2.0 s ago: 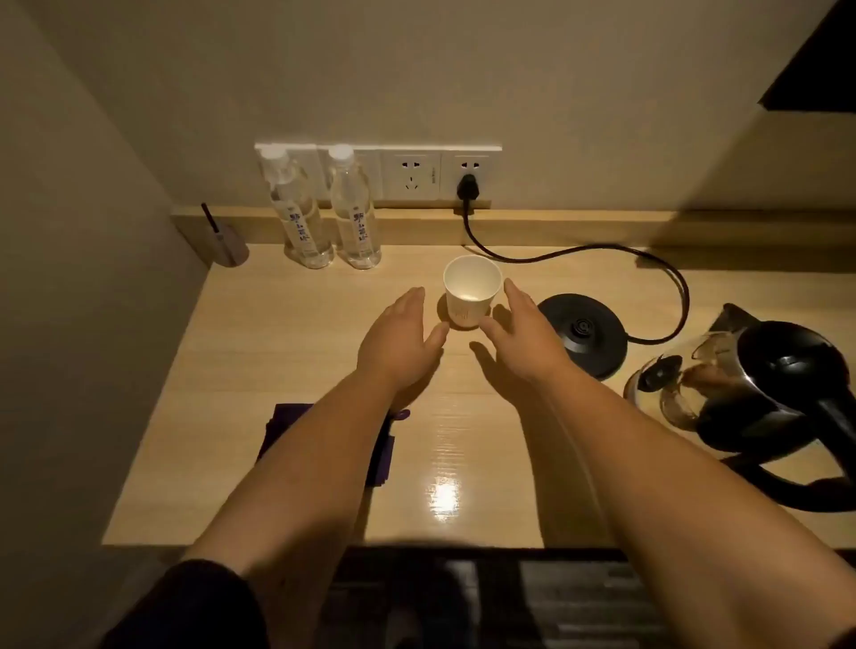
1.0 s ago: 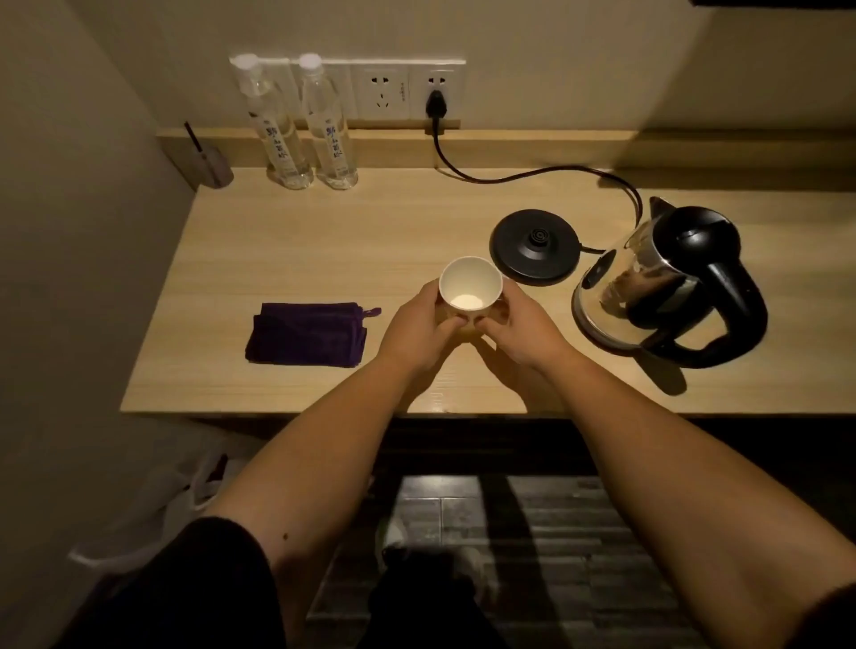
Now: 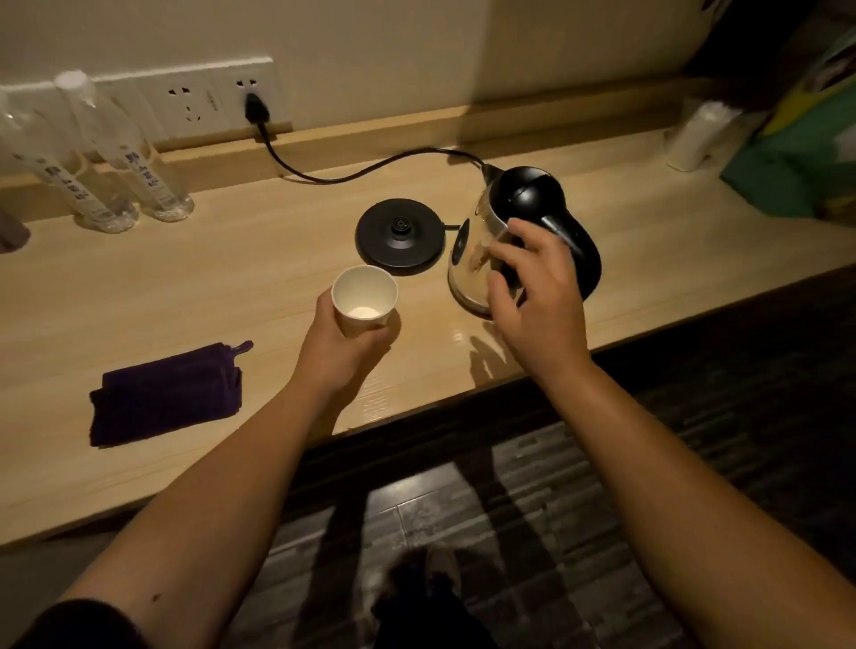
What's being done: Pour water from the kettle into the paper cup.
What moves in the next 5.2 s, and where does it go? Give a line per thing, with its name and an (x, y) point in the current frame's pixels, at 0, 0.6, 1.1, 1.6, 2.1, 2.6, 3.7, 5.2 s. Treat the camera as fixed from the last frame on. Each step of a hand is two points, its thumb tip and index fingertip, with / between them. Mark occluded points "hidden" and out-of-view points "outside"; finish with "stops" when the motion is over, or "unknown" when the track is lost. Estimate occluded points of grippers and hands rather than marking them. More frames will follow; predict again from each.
white paper cup: (365, 298) (387, 293) stops
steel kettle with black handle: (511, 230) (512, 244) (503, 284) (499, 270) (515, 263) (514, 262) (518, 258) (534, 276)
left hand: (387, 332)/(346, 285) (409, 322)/(371, 277) (414, 321)/(375, 277) (414, 322)/(374, 279) (415, 320)/(373, 276) (412, 322)/(372, 278) (409, 322)/(373, 278) (417, 316)/(377, 275)
right hand: (496, 272)/(496, 243) (549, 260)/(563, 250) (525, 260)/(531, 229) (484, 249)/(484, 216) (470, 235)/(476, 207) (457, 232)/(465, 203) (449, 228)/(455, 197) (581, 271)/(593, 251)

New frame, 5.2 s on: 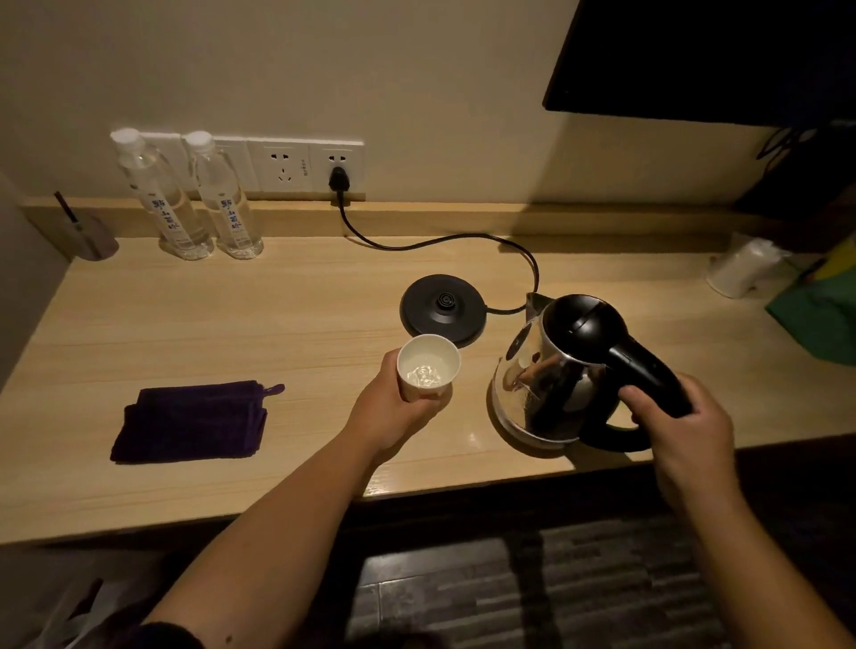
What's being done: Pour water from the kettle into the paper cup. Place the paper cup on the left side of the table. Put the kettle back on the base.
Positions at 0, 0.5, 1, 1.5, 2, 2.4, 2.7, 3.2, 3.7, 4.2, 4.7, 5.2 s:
white paper cup: (428, 367) (428, 366) (429, 367) (409, 350) (331, 252) stops
steel kettle with black handle: (568, 375) (581, 358) (576, 360) (576, 360) (576, 360) (576, 360) (576, 360) (576, 360) (576, 360) (576, 360) (566, 355) (491, 274)
left hand: (449, 396)/(417, 347) (447, 398)/(418, 348) (445, 400)/(417, 346) (413, 378)/(396, 335) (324, 274)/(317, 238) (324, 268)/(316, 237) (330, 267)/(316, 233) (351, 376)/(336, 346) (376, 420)/(349, 383) stops
right hand: (623, 388)/(637, 371) (623, 382)/(643, 368) (461, 412)/(482, 363) (406, 385)/(415, 332) (335, 279)/(341, 237) (327, 271)/(336, 227) (325, 272)/(338, 228) (404, 328)/(407, 298) (472, 417)/(468, 382) (633, 376)/(682, 351) (618, 379)/(630, 375) (529, 281)/(542, 276)

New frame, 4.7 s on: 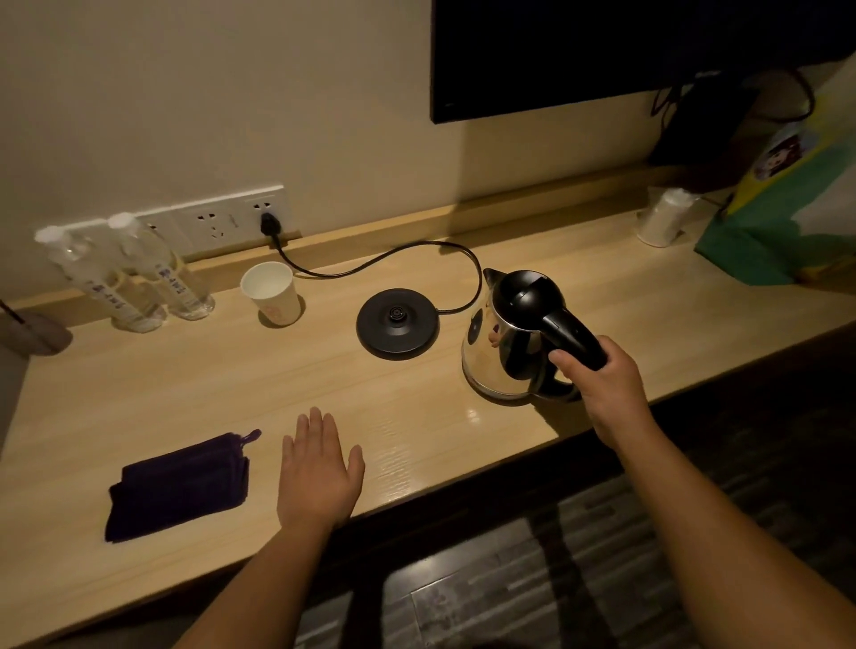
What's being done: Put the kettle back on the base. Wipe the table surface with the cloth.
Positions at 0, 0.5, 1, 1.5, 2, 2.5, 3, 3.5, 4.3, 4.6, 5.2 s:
steel kettle with black handle: (519, 337) (431, 278) (404, 289) (404, 289) (398, 301) stops
purple cloth: (179, 486) (179, 486) (179, 486) (179, 486) (179, 486) (179, 486) (179, 486) (174, 494) (83, 390) (66, 385) (148, 564)
left hand: (353, 443)/(323, 413) (351, 442)/(321, 410) (353, 443)/(322, 410) (352, 444)/(322, 411) (320, 432)/(293, 401) (117, 532)/(52, 512) outside outside outside outside outside
right hand: (551, 353)/(563, 346) (452, 284)/(464, 276) (421, 288)/(432, 277) (421, 288)/(434, 273) (367, 386)/(376, 342) (206, 491)/(220, 438) (87, 556)/(104, 508) (111, 576)/(122, 489) (31, 379)/(35, 380) (36, 417)/(27, 389) (104, 637)/(74, 597)

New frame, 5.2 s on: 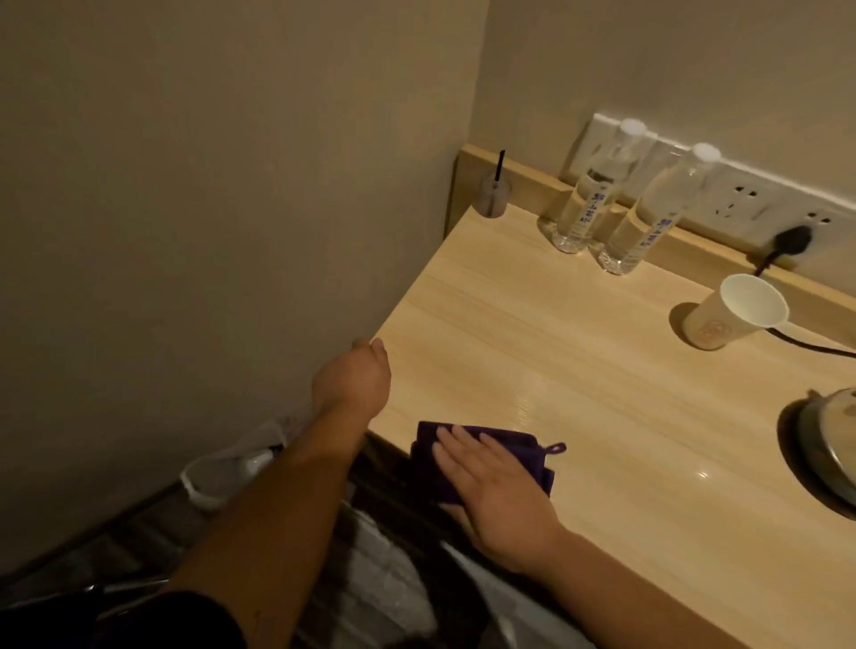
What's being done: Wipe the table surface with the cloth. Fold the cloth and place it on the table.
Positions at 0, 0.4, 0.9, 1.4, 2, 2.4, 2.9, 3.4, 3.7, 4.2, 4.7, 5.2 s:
purple cloth: (481, 464) (572, 366) (543, 275) (558, 494) (655, 411) (615, 306) (635, 518) (668, 619) (805, 366) (734, 463) outside outside
left hand: (373, 334)/(364, 352) (375, 336)/(361, 349) (373, 338)/(357, 353) (377, 339)/(357, 349) (413, 361)/(397, 331) (412, 362)/(395, 332) (415, 363)/(397, 332) (414, 363)/(397, 332) (412, 363)/(397, 333) (411, 363)/(395, 333) (412, 360)/(394, 330) outside/(592, 575)
right hand: (439, 499)/(431, 440) (595, 325)/(566, 333) (515, 290)/(517, 255) (523, 534)/(521, 471) (695, 371)/(666, 367) (586, 318)/(593, 285) (596, 550)/(604, 492) (743, 610)/(689, 581) (790, 395)/(801, 368) (704, 483)/(710, 439) outside/(707, 617) outside

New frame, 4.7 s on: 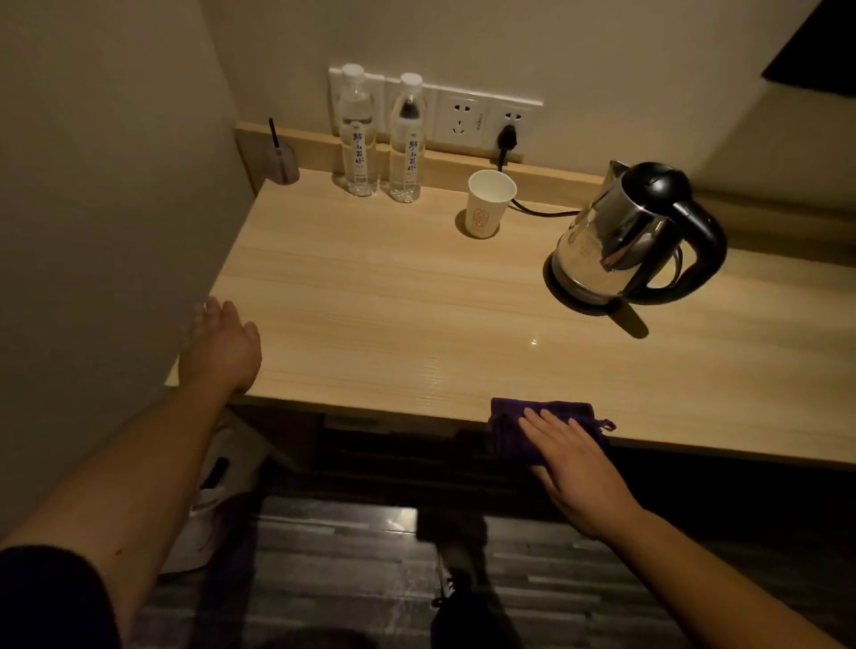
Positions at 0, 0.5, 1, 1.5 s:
purple cloth: (543, 430) (441, 524) (392, 464) (389, 319)
left hand: (245, 322)/(221, 304) (389, 459)/(385, 385) (360, 445)/(365, 424) (334, 302)/(339, 294)
right hand: (526, 460)/(518, 411) (449, 524)/(428, 526) (437, 505)/(422, 448) (446, 316)/(434, 309)

